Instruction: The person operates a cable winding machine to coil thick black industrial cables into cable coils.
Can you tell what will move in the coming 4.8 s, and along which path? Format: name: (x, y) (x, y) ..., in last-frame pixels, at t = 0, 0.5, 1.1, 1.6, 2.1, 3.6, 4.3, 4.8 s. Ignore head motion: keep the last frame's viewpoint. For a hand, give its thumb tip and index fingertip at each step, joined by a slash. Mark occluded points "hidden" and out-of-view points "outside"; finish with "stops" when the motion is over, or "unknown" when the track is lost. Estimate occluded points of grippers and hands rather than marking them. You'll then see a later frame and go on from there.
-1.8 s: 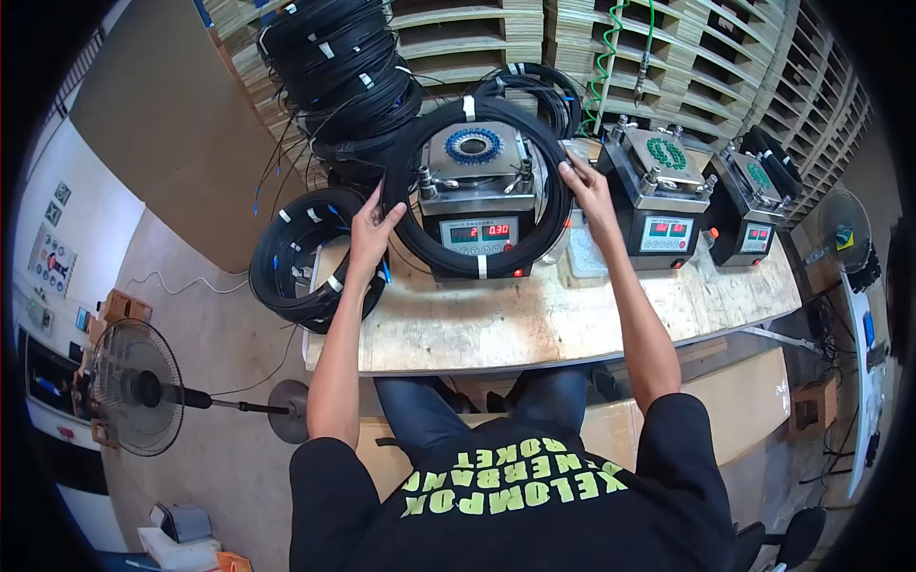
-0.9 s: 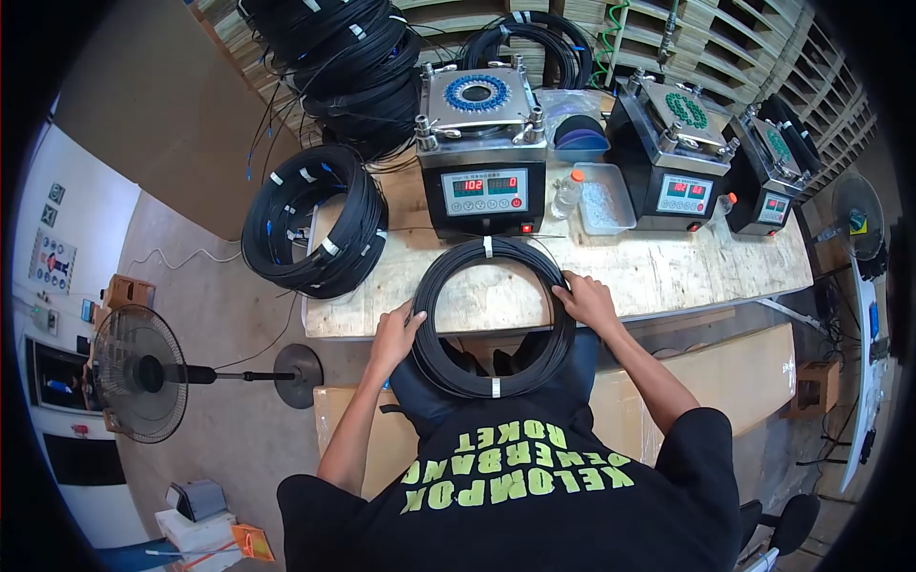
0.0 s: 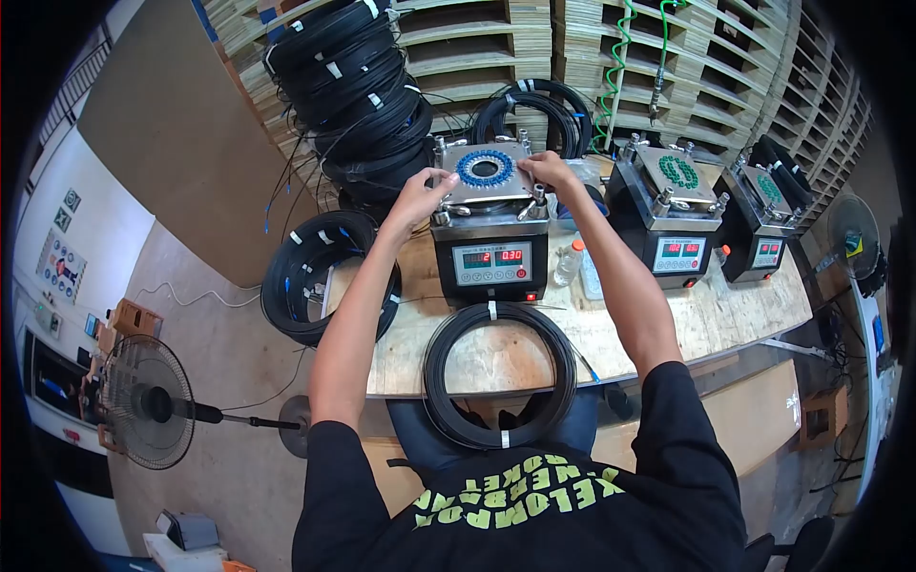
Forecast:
square metal fixture plate with blue ring: (487, 172) (467, 145) (436, 132) (443, 128) (445, 127) (435, 129) stops
metal spray gun on green hose: (655, 94) (655, 94) (655, 94) (655, 94) (653, 102) (502, 119) (481, 121) (507, 111)
left hand: (456, 179)/(450, 179) (443, 174)/(439, 167) (420, 156)/(419, 162) (423, 158)/(399, 139) (422, 166)/(411, 139) (419, 170)/(404, 146) (421, 174)/(408, 149) (425, 162)/(425, 149)
right hand: (514, 161)/(520, 173) (483, 120)/(481, 133) (505, 141)/(504, 140) (542, 130)/(531, 129) (654, 112)/(643, 100) (484, 137)/(479, 120) (469, 134)/(460, 118) (497, 118)/(492, 100)

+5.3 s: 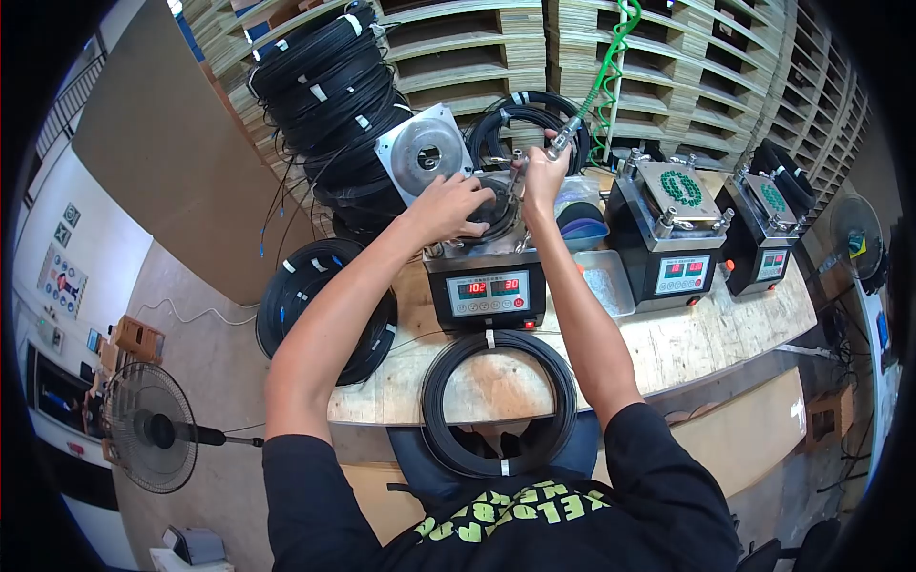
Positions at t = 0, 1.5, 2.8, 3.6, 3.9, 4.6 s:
metal spray gun on green hose: (541, 160) (539, 142) (648, 112) (657, 123) (650, 109) (650, 109)
small clear bottle with orange cap: (568, 287) (568, 287) (568, 287) (568, 287) (568, 287) (578, 235)
left hand: (481, 229)/(488, 199) (467, 179)/(466, 166) (416, 178)/(404, 157) (416, 184)/(399, 156) (420, 189)/(401, 153) (418, 194)/(397, 161)
right hand: (532, 148)/(546, 131) (526, 122)/(528, 113) (627, 110)/(641, 122) (668, 128)/(658, 114) (614, 242)/(607, 228) (575, 236)/(585, 228)

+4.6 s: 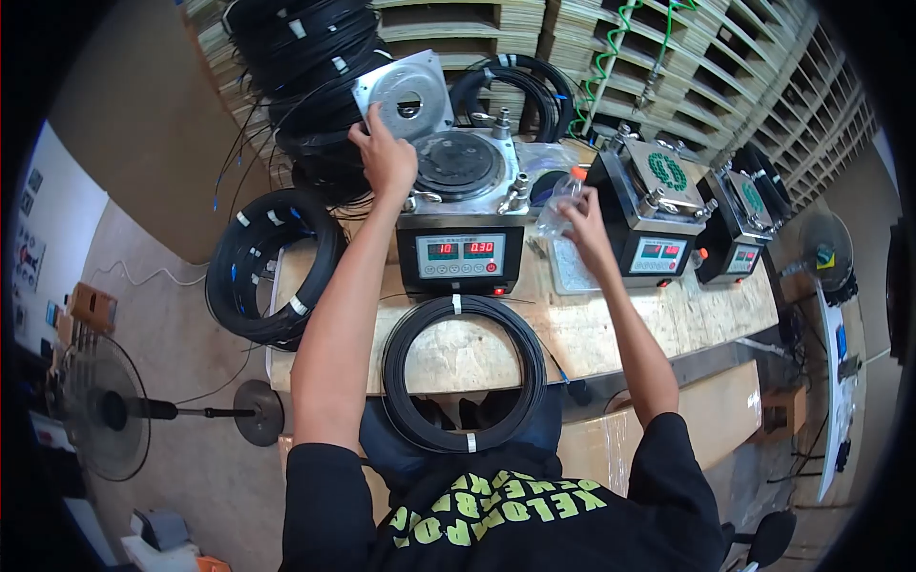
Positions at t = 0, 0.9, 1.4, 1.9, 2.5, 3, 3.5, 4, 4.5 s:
square metal fixture plate with blue ring: (405, 103) (397, 100) (399, 100) (402, 102) (404, 102) (406, 103) (475, 102) (460, 121) (458, 148)
small clear bottle with orange cap: (563, 203) (427, 146) (476, 137) (528, 130) (544, 249) (540, 263) stops
left hand: (395, 142)/(376, 104) (394, 133)/(368, 106) (392, 133)/(368, 105) (388, 140)/(356, 110) (388, 141)/(380, 135) (396, 140)/(388, 142) (395, 129)/(432, 93) (413, 136)/(403, 114) (407, 163)/(401, 150)
right hand: (560, 204)/(569, 196) (446, 133)/(419, 128) (493, 128)/(470, 123) (523, 146)/(540, 117) (533, 266)/(548, 230) (553, 222)/(561, 194) (506, 103)/(510, 103) (504, 126)/(511, 109) (499, 151)/(505, 138)

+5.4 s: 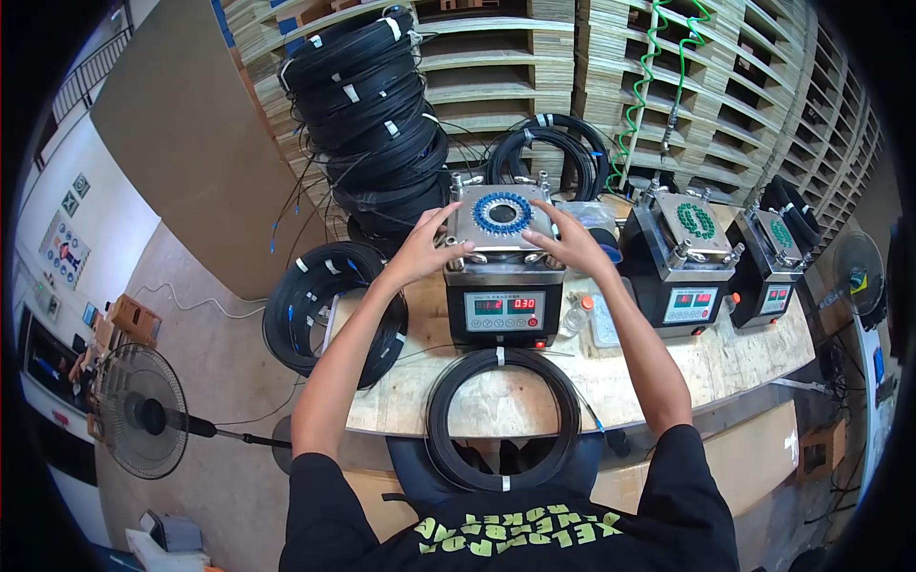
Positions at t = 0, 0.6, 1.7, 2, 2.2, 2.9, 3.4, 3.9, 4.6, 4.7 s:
black cable coil with blue connectors: (502, 419) (502, 419) (502, 419) (504, 420) (505, 419) (515, 423) (517, 419) (516, 417) (522, 419) (527, 415)
left hand: (470, 243)/(459, 202) (495, 190)/(482, 175) (439, 375)/(441, 372) (424, 379)/(430, 374) (396, 362)/(412, 369) (505, 339)/(505, 306) (522, 351)/(526, 321) (524, 337)/(523, 324) (530, 358)/(530, 346) (529, 362)/(531, 351)
right hand: (525, 237)/(535, 200) (518, 186)/(524, 174) (570, 376)/(571, 376) (579, 368)/(582, 364) (594, 356)/(591, 360) (552, 325)/(543, 317) (532, 335)/(524, 327) (525, 347)/(520, 342) (531, 363)/(523, 355) (560, 353)/(553, 332)

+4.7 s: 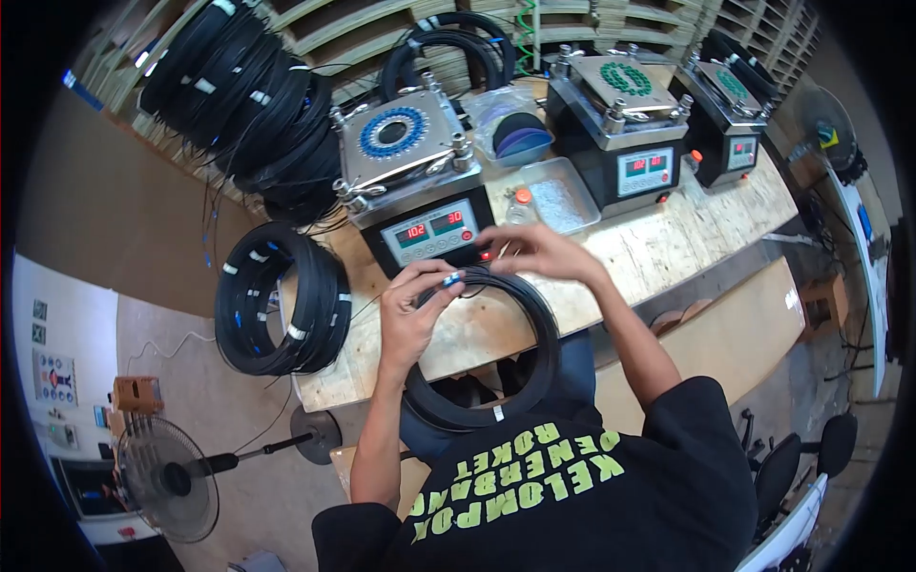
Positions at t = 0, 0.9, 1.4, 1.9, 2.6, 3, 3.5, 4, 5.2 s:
black cable coil with blue connectors: (479, 347) (491, 345) (492, 345) (482, 346) (463, 351) (453, 352) (449, 355) (466, 349) (485, 347)
left hand: (460, 289)/(459, 274) (465, 307)/(467, 296) (462, 307)/(465, 295) (465, 305)/(468, 292) (461, 306)/(464, 292) (464, 304)/(462, 295) (463, 309)/(460, 301) (469, 317)/(469, 306) (466, 331)/(470, 324)
right hand: (497, 265)/(484, 243) (566, 207)/(564, 206) (562, 212)/(562, 207) (566, 212)/(566, 206) (570, 203)/(565, 197) (472, 279)/(463, 269) (466, 292)/(459, 284) (492, 259)/(485, 252) (563, 201)/(561, 196)

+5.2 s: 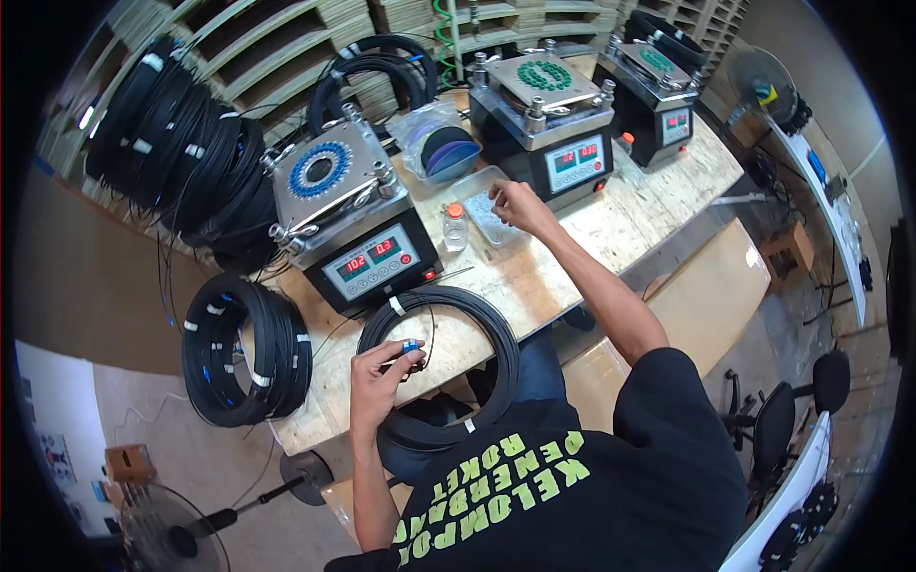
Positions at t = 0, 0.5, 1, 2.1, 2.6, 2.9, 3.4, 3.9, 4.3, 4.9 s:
black cable coil with blue connectors: (438, 366) (407, 378) (401, 381) (402, 383) (424, 372) (428, 369) (430, 368) (432, 367) (435, 368) (344, 427)
left hand: (416, 354)/(419, 346) (403, 336)/(408, 325) (404, 337)/(406, 324) (402, 338)/(412, 334) (456, 403)/(462, 388) (455, 423)/(463, 388) (380, 374)/(349, 342) (387, 382)/(350, 363) (383, 391)/(355, 378) (299, 455)/(261, 448)
right hand: (496, 208)/(494, 203) (412, 295)/(398, 296) (402, 320)/(397, 313) (404, 320)/(389, 319) (442, 330)/(442, 323) (443, 319)/(439, 302) (453, 312)/(450, 303) (463, 319)/(462, 284) (465, 312)/(460, 288) (386, 363)/(362, 326)

